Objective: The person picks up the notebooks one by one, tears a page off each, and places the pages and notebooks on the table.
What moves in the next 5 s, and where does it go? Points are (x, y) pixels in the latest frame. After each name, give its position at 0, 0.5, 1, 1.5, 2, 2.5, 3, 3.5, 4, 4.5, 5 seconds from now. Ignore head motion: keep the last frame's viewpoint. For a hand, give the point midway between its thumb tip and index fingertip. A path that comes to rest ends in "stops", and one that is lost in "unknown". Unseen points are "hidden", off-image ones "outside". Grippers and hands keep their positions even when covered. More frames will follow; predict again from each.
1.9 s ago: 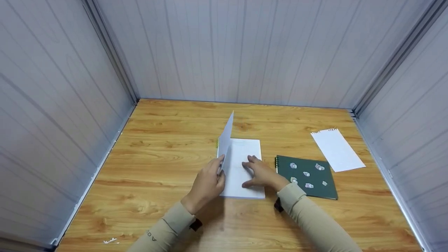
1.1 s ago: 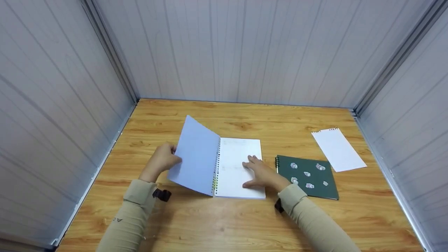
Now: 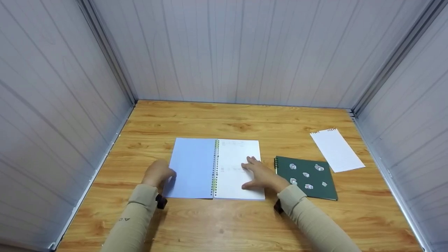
white notebook page with faint writing: (239, 169) (239, 169) (239, 169) (239, 169) (239, 169) (239, 168) (240, 166) (239, 166) (235, 171) (234, 171) (236, 178)
left hand: (169, 174) (200, 152) (211, 150) (211, 151) unknown

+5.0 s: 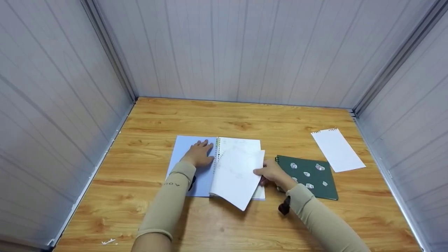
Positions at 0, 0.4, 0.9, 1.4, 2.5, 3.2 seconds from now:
white notebook page with faint writing: (237, 177) (241, 176) (241, 177) (243, 179) (257, 170) (285, 127)
right hand: (253, 170) (250, 169) (251, 181) (255, 185) (272, 172) (296, 135)

